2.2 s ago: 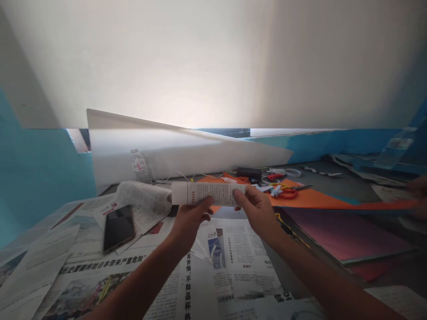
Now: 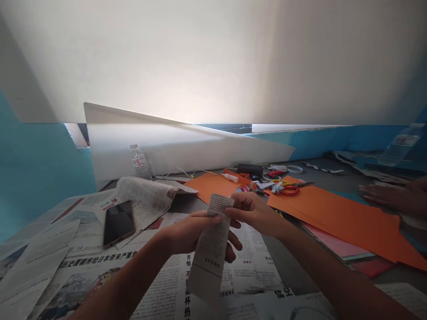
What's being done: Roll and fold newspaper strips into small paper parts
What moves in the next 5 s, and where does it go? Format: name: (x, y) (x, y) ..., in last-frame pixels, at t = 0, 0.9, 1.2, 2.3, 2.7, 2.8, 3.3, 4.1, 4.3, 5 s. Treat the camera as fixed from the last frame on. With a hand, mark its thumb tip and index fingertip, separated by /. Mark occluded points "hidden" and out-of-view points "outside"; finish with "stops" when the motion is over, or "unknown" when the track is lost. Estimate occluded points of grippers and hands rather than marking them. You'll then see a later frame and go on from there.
left hand: (224, 215)/(237, 227) (221, 230)/(227, 230) (233, 225)/(227, 234) (237, 223)/(231, 242) (235, 221)/(231, 245) (234, 222)/(232, 245) (229, 216)/(233, 242) (229, 214)/(233, 234) (227, 214)/(231, 236) (229, 223)/(219, 245)
right hand: (224, 210)/(232, 217) (227, 202)/(226, 202) (222, 206)/(222, 210) (224, 203)/(228, 205) (221, 208)/(226, 218) (221, 208)/(226, 218) (220, 209)/(226, 218) (243, 182)/(239, 191) (225, 204)/(225, 214) (221, 214)/(226, 228)

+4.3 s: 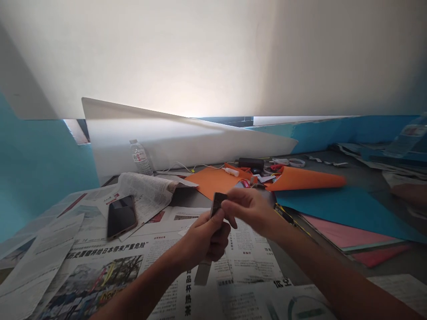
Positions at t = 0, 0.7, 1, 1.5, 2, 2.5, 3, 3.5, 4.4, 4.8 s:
folded newspaper strip: (211, 237) (215, 235) (215, 237) (225, 212) (221, 209) (226, 214) (228, 210) (229, 204) (215, 237) (190, 207)
left hand: (226, 207)/(230, 228) (227, 215)/(218, 237) (231, 217)/(216, 238) (228, 216)/(218, 240) (228, 215)/(219, 239) (233, 225)/(219, 244) (232, 220)/(223, 242) (230, 217)/(221, 239) (220, 199)/(234, 213) (187, 188)/(196, 186)
right hand: (224, 197)/(225, 206) (220, 206)/(225, 220) (220, 207)/(222, 227) (234, 190)/(245, 208) (219, 209)/(222, 231) (247, 177)/(265, 201) (236, 187)/(248, 211) (225, 206)/(237, 225) (215, 249)/(234, 253) (208, 281)/(236, 274)

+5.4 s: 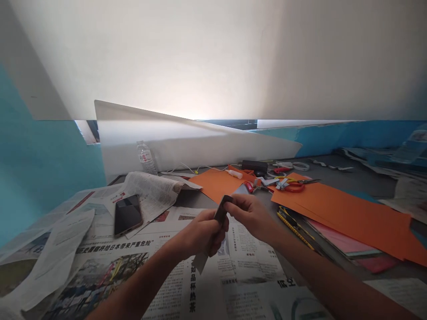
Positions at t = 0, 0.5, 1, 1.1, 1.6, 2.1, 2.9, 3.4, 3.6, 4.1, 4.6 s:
folded newspaper strip: (212, 233) (213, 228) (214, 241) (214, 239) (220, 222) (221, 217) (223, 214) (227, 218) (228, 218) (225, 214) (225, 210)
left hand: (220, 232)/(223, 231) (234, 222)/(218, 228) (237, 214)/(225, 236) (233, 210)/(230, 229) (229, 208)/(232, 223) (228, 211)/(231, 224) (230, 209)/(222, 230) (235, 216)/(226, 237) (237, 221)/(228, 239) (233, 212)/(225, 235) (230, 210)/(219, 230)
right hand: (222, 204)/(232, 216) (228, 203)/(230, 209) (223, 207)/(223, 209) (224, 205)/(224, 208) (227, 201)/(223, 201) (228, 196)/(225, 203) (226, 196)/(235, 211) (227, 209)/(229, 220) (227, 209)/(230, 220) (226, 207)/(233, 217) (233, 187)/(244, 206)

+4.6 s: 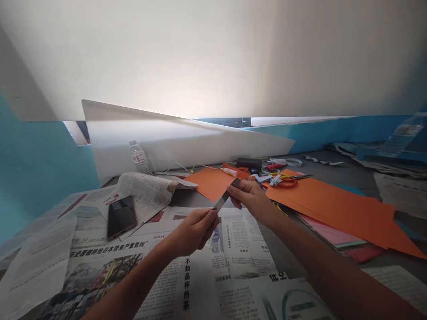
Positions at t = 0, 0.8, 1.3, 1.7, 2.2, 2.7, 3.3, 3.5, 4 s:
folded newspaper strip: (217, 208) (220, 204) (220, 202) (220, 201) (222, 201) (224, 199) (228, 193) (227, 192) (229, 189)
left hand: (221, 209)/(211, 229) (219, 206)/(212, 223) (219, 211)/(221, 225) (220, 209)/(221, 225) (220, 206)/(220, 222) (216, 209)/(214, 226) (217, 210)/(212, 229) (217, 208)/(215, 228) (215, 210)/(207, 227)
right hand: (225, 186)/(236, 203) (219, 204)/(221, 207) (215, 205)/(219, 214) (216, 204)/(220, 213) (216, 206)/(217, 211) (216, 203)/(218, 209) (218, 198)/(222, 207) (212, 206)/(216, 214) (222, 193)/(227, 204)

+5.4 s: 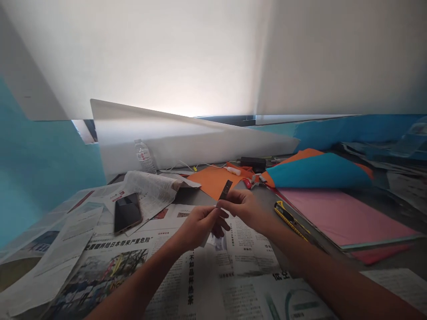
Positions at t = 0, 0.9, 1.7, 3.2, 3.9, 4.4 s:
folded newspaper strip: (216, 212) (230, 195) (216, 210) (211, 216) (214, 214) (214, 210)
left hand: (226, 206)/(228, 221) (224, 212)/(218, 231) (219, 204)/(217, 213) (219, 203)/(213, 212) (218, 201)/(223, 204) (215, 196)/(218, 199)
right hand: (217, 203)/(222, 209) (243, 171)/(252, 183) (221, 211)/(211, 209) (219, 214)/(213, 219) stops

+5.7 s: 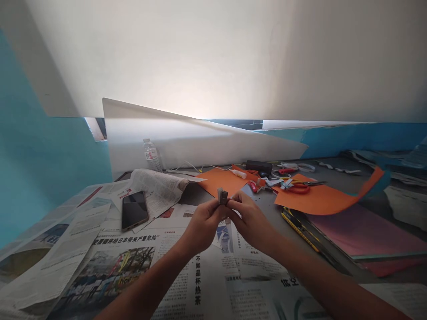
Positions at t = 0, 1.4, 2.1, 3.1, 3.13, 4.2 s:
folded newspaper strip: (222, 200) (228, 204) (225, 206) (222, 194) (221, 194) (222, 213)
left hand: (230, 205)/(234, 210) (229, 209)/(229, 223) (223, 210)/(214, 225) (209, 196)/(212, 196) (209, 196)/(212, 196) (218, 211)/(223, 214)
right hand: (225, 207)/(225, 217) (232, 199)/(235, 202) (229, 205)/(228, 204) (239, 195)/(236, 195) (239, 195)/(235, 195) (226, 214)/(222, 214)

